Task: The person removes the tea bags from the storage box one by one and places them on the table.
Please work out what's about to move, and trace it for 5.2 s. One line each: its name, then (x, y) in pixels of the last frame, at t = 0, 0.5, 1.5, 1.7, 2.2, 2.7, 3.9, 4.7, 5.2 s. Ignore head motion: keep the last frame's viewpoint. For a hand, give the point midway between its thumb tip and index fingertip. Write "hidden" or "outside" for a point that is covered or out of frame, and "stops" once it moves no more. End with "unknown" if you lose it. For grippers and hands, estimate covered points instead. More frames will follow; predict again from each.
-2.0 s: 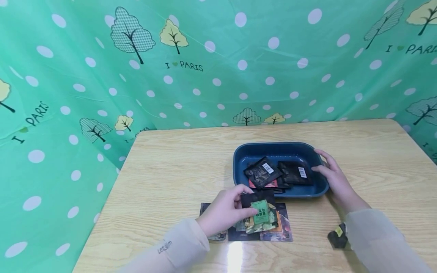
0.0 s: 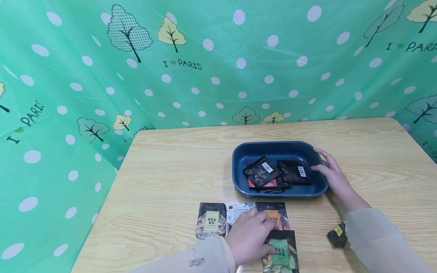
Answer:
left hand: (277, 244) (277, 243) (280, 224) (279, 213) (274, 189) (268, 175) (267, 175) (264, 168) (264, 165)

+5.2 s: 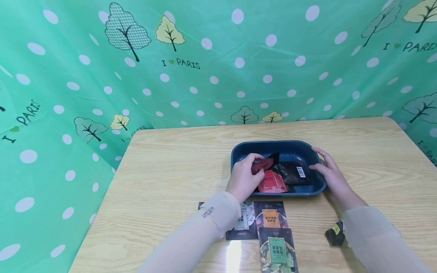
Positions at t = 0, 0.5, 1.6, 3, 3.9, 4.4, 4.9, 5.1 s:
black tea bag with pink label: (265, 163) (269, 164) (273, 171) (264, 226) (248, 245) (244, 249) stops
left hand: (262, 164) (263, 162) (265, 170) (256, 219) (242, 236) (238, 242) (235, 244) (234, 244)

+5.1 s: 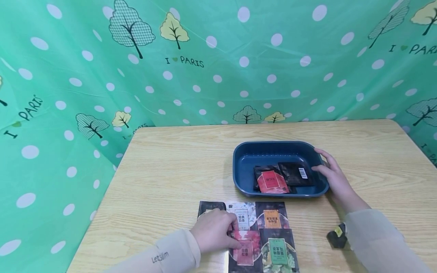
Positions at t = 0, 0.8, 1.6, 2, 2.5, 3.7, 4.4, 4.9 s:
left hand: (236, 244) (235, 243) (238, 241) (248, 218) (259, 188) (261, 180) (261, 173) (265, 170)

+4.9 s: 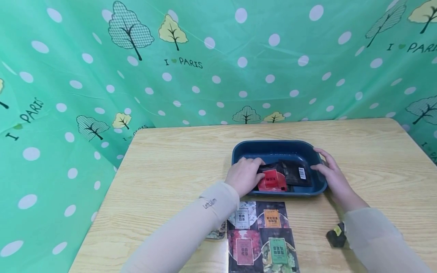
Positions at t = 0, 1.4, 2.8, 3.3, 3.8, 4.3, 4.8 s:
black tea bag with bright red label: (271, 177) (270, 172) (250, 214) (237, 235) (219, 251) (215, 250) (213, 250)
left hand: (264, 170) (257, 161) (236, 202) (224, 222) (208, 237) (204, 237) (203, 238)

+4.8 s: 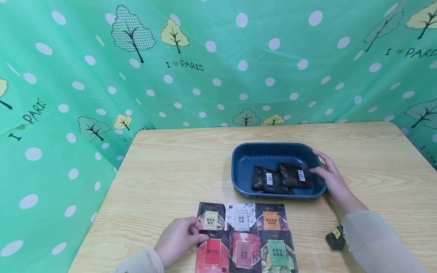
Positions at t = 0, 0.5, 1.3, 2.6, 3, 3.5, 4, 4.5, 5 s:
black tea bag with dark red print: hidden hidden hidden hidden hidden hidden (261, 180) (263, 172) (268, 167)
left hand: (203, 239) (203, 239) (205, 239) (245, 188) (251, 170) (254, 166) (257, 171) (260, 168) (258, 168)

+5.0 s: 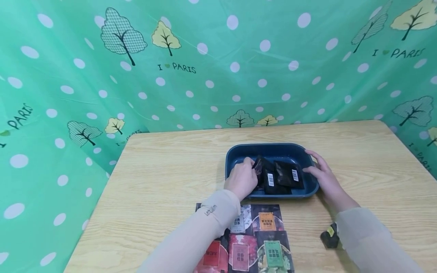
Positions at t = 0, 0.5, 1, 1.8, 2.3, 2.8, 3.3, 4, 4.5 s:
black tea bag with dark red print: (263, 168) (264, 169) (265, 168) (263, 167) (264, 162) (278, 168) (310, 197) (310, 226) (303, 223)
left hand: (253, 168) (257, 169) (258, 168) (258, 165) (258, 163) (268, 170) (300, 201) (305, 236) (295, 239)

